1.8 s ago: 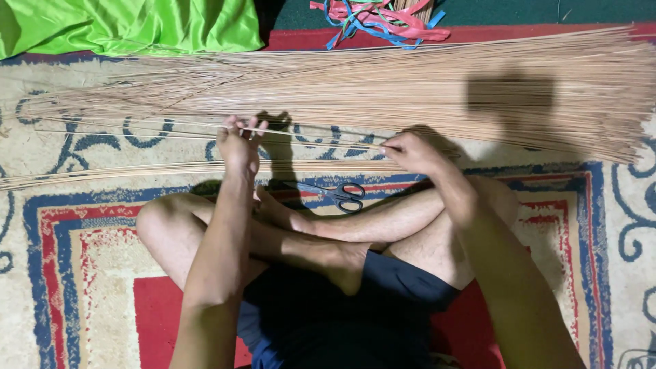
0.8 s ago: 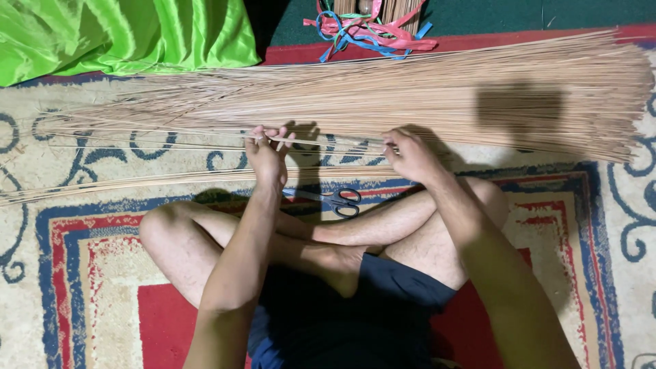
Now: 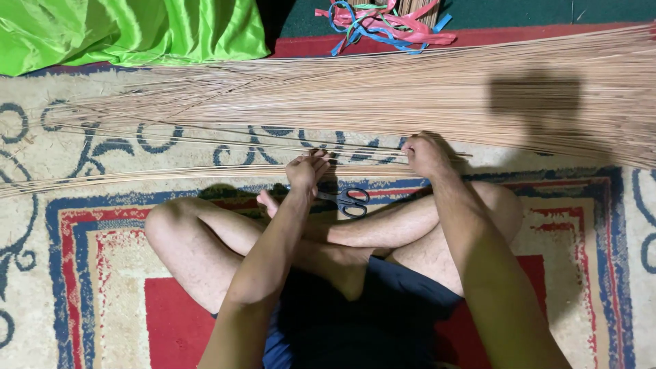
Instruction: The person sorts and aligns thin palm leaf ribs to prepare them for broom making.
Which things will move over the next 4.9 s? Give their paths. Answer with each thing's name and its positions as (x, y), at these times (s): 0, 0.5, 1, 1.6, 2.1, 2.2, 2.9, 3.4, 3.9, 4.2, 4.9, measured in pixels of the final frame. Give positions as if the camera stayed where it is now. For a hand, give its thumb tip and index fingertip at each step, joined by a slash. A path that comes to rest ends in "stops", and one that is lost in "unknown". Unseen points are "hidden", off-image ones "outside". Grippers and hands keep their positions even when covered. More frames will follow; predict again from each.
thin palm leaf rib: (292, 149) (289, 149) (293, 128) (302, 105) (294, 147) (293, 147) hidden hidden hidden hidden hidden
thin palm leaf rib: hidden hidden hidden hidden hidden hidden (280, 160) (287, 158) (302, 152) stops
left hand: (309, 153)/(314, 153) (304, 157)/(312, 154) (315, 171)/(312, 167) (310, 170)/(307, 167) (314, 171)/(315, 170) (318, 173)/(317, 172) (271, 165)/(271, 163) (279, 160)/(280, 156) (290, 154)/(289, 153) (288, 159)/(289, 156) (296, 161)/(295, 158)
right hand: (407, 152)/(404, 152) (387, 157)/(384, 152) (384, 156)/(378, 152) (388, 149)/(383, 146) (374, 162)/(369, 162) (368, 166)/(366, 168) (414, 150)/(409, 151) (403, 153)/(401, 151) (413, 143)/(408, 143) (421, 135)/(412, 133) (424, 135)/(422, 131)

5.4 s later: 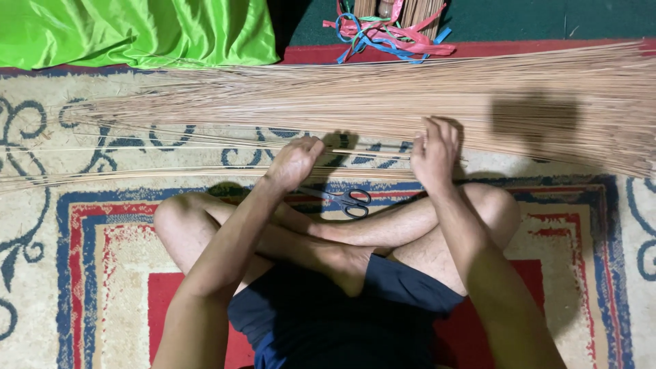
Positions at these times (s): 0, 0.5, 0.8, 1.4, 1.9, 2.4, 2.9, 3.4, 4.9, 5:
thin palm leaf rib: (308, 151) (348, 162) (351, 161) (349, 164) (332, 159) (346, 162) (356, 168) (352, 173) (313, 163) (314, 163)
left hand: (318, 157)/(317, 155) (337, 165)/(335, 166) (335, 165)/(336, 165) (328, 170)/(329, 170) (296, 168)/(301, 164) (315, 172)/(319, 169) (323, 176)/(326, 175) (330, 180)/(336, 177) (253, 171)/(257, 173) (253, 172)/(256, 173)
right hand: (419, 136)/(421, 117) (370, 165)/(367, 168) (373, 164)/(370, 165) (375, 172)/(368, 173) (412, 160)/(412, 159) (395, 170)/(393, 169) (385, 177)/(371, 170) (370, 176)/(362, 178) (368, 168)/(361, 166) (368, 168)/(362, 166)

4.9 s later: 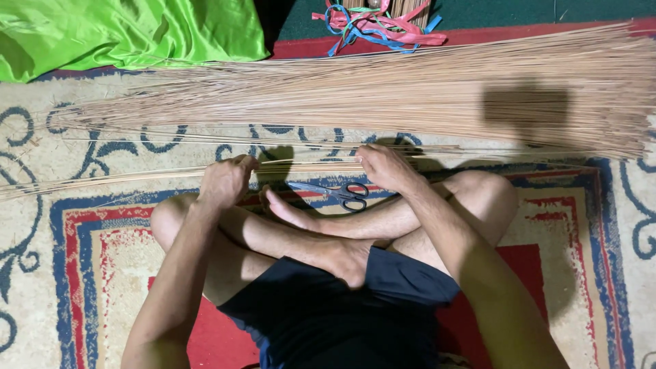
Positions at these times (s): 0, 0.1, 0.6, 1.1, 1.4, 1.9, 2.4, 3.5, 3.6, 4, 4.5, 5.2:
thin palm leaf rib: hidden hidden hidden (314, 146) (285, 143) (314, 148) (335, 154) (353, 157) (354, 156) (358, 159) (351, 154) (348, 151)
left hand: (247, 170)/(251, 172) (247, 170)/(250, 172) (244, 168)/(247, 167) (306, 162)/(309, 159) (240, 148)/(243, 152) (285, 156)/(289, 157) (314, 162)/(319, 163) (334, 168)/(340, 167) (334, 163)/(343, 163) (336, 166)/(346, 164) (324, 166)/(330, 164) (327, 157)/(331, 159)
right hand: (363, 161)/(356, 159) (363, 161)/(356, 160) (361, 162)/(355, 162) (328, 160)/(325, 159) (383, 150)/(382, 150) (363, 152)/(356, 153) (352, 158)/(347, 158) (366, 165)/(358, 159) (370, 164)/(362, 159) (371, 166)/(372, 165) (379, 161)/(371, 156) (369, 158)/(368, 155)

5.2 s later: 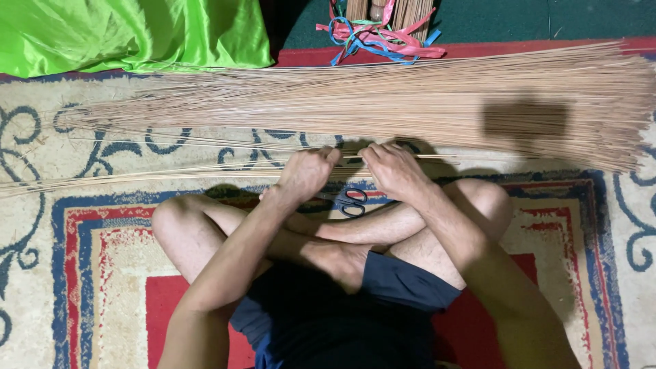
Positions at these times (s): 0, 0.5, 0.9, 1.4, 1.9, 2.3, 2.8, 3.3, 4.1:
thin palm leaf rib: (348, 157) (339, 153) (349, 152) (348, 152) (354, 154) (363, 158) (447, 166) stops
left hand: (328, 162)/(331, 164) (307, 160)/(308, 161) (324, 159)/(324, 162) (295, 159)/(299, 161) (342, 163)/(345, 168) (349, 163)/(351, 167) (339, 172)/(348, 164) (303, 165)/(302, 166) (298, 165)/(299, 162)
right hand: (368, 164)/(368, 161) (402, 159)/(403, 157) (386, 157)/(385, 156) (422, 152)/(418, 153) (364, 167)/(364, 164) (375, 173)/(373, 164) (402, 167)/(401, 163) (397, 164)/(395, 163) (400, 167)/(400, 168)

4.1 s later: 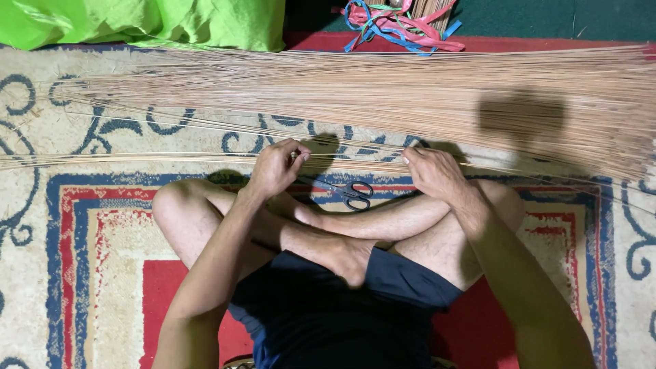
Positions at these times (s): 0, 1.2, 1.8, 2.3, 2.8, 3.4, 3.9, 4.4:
black-handled scissors: (344, 191) (344, 191) (344, 191) (344, 191) (343, 193) (374, 208) (350, 218) (339, 211)
thin palm leaf rib: (463, 164) (462, 160) (466, 159) (488, 158) (488, 158) hidden hidden hidden
left hand: (307, 156)/(308, 152) (307, 158)/(305, 156) (306, 167)/(303, 166) (308, 180)/(306, 177) (309, 172)/(306, 171) (313, 153)/(309, 153) (316, 161)/(315, 160) (323, 166)/(321, 166)
right hand: (412, 164)/(411, 164) (407, 161)/(406, 161) (406, 151)/(401, 159) (385, 150)/(388, 145) (357, 204)/(362, 195) (380, 215)/(380, 225) (342, 230)/(350, 239) (330, 216)/(340, 229)

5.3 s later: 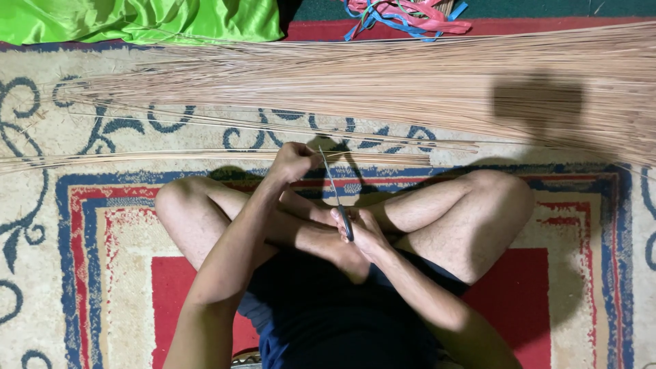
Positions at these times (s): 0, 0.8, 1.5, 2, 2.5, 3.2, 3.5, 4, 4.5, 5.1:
black-handled scissors: (338, 203) (337, 200) (339, 182) (355, 164) stops
short palm rib piece: (330, 154) (328, 154) (307, 130) hidden hidden hidden hidden hidden hidden hidden
left hand: (324, 162)/(321, 160) (320, 162)/(320, 160) (304, 137)/(305, 136) (347, 127)/(349, 128) (344, 123)/(352, 123) (307, 136)/(310, 131) (310, 138)/(314, 133) (394, 141)/(394, 131) (416, 137)/(417, 135) (413, 135)/(413, 134)
right hand: (332, 211)/(336, 224) (331, 206)/(339, 223) (353, 198)/(360, 187) (372, 168)/(374, 161) (439, 126)/(436, 127) (433, 138)/(427, 137) (432, 138)/(429, 135) (433, 136)/(428, 135) (503, 127)/(495, 124) (508, 133)/(510, 132)

